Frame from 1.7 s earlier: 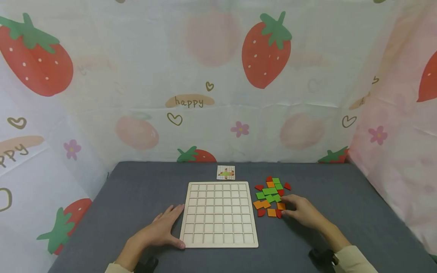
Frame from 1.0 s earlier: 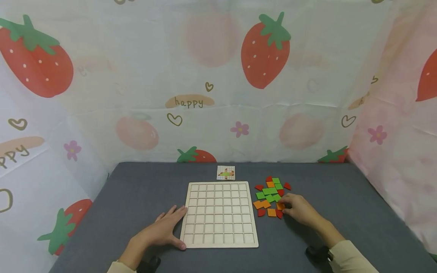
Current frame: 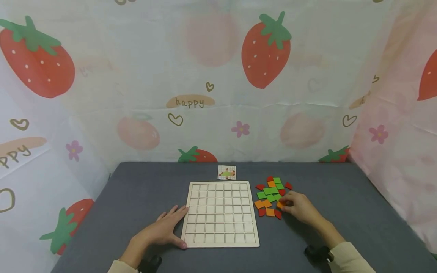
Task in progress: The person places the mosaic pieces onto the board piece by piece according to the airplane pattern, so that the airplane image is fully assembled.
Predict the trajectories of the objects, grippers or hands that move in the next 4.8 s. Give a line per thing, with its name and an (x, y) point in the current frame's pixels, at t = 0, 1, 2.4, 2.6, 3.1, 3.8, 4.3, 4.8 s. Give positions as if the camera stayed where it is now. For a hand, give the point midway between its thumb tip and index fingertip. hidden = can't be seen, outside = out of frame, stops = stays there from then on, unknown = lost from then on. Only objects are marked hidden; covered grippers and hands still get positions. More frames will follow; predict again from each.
orange square tile: (281, 205) (260, 202) (245, 208) stops
right hand: (273, 201) (254, 197) (240, 203) (240, 204) (241, 205) (241, 203) (248, 195) (259, 186)

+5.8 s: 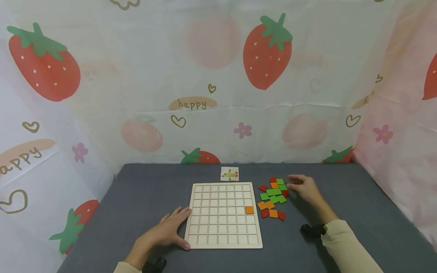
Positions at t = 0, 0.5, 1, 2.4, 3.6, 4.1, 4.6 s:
red quarter-circle tile: (292, 187) (291, 186) (292, 185) (290, 184) (275, 186) (268, 189) (260, 191)
right hand: (280, 178) (281, 180) (280, 183) (278, 183) (266, 185) (259, 186) (251, 189)

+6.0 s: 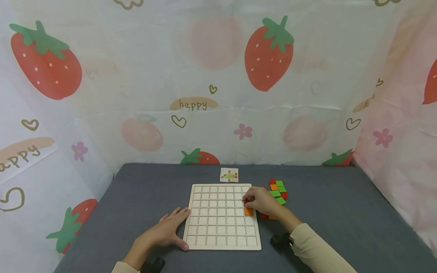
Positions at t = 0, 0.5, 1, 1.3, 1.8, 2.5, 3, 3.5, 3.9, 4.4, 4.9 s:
right hand: (239, 198) (239, 198) (244, 194) (253, 193) (267, 190) (276, 190) stops

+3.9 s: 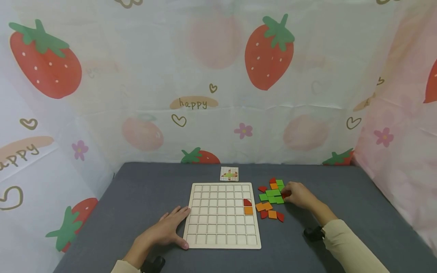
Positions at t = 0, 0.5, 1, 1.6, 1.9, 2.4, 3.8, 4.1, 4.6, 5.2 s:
red quarter-circle tile: (285, 194) (286, 194) (285, 195) (278, 198) (272, 201) (264, 206) (249, 215) (249, 216) stops
right hand: (275, 193) (276, 194) (275, 193) (268, 194) (263, 197) (255, 201) (241, 212) (241, 213) (241, 214) (242, 210)

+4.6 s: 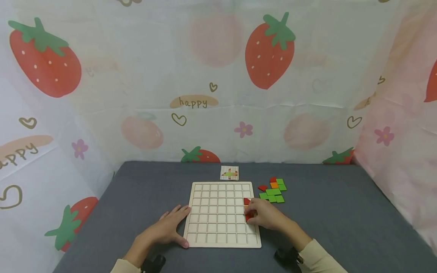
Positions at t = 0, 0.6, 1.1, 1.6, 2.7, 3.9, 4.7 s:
orange square tile: (272, 214) (272, 214) (272, 214) (272, 214) (272, 212) (260, 208) (253, 208)
right hand: (241, 213) (242, 209) (253, 200) (259, 202) (262, 210) (251, 204) (244, 203)

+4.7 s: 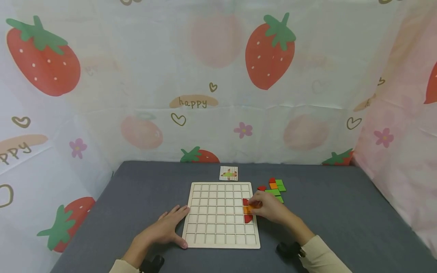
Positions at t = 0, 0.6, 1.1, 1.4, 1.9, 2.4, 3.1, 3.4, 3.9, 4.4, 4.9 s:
orange square tile: (252, 209) (246, 207) (241, 208) stops
right hand: (244, 204) (239, 203) (234, 204) (232, 205) (231, 206) (231, 206) (243, 196) (248, 198) (255, 201) (258, 202) (259, 203)

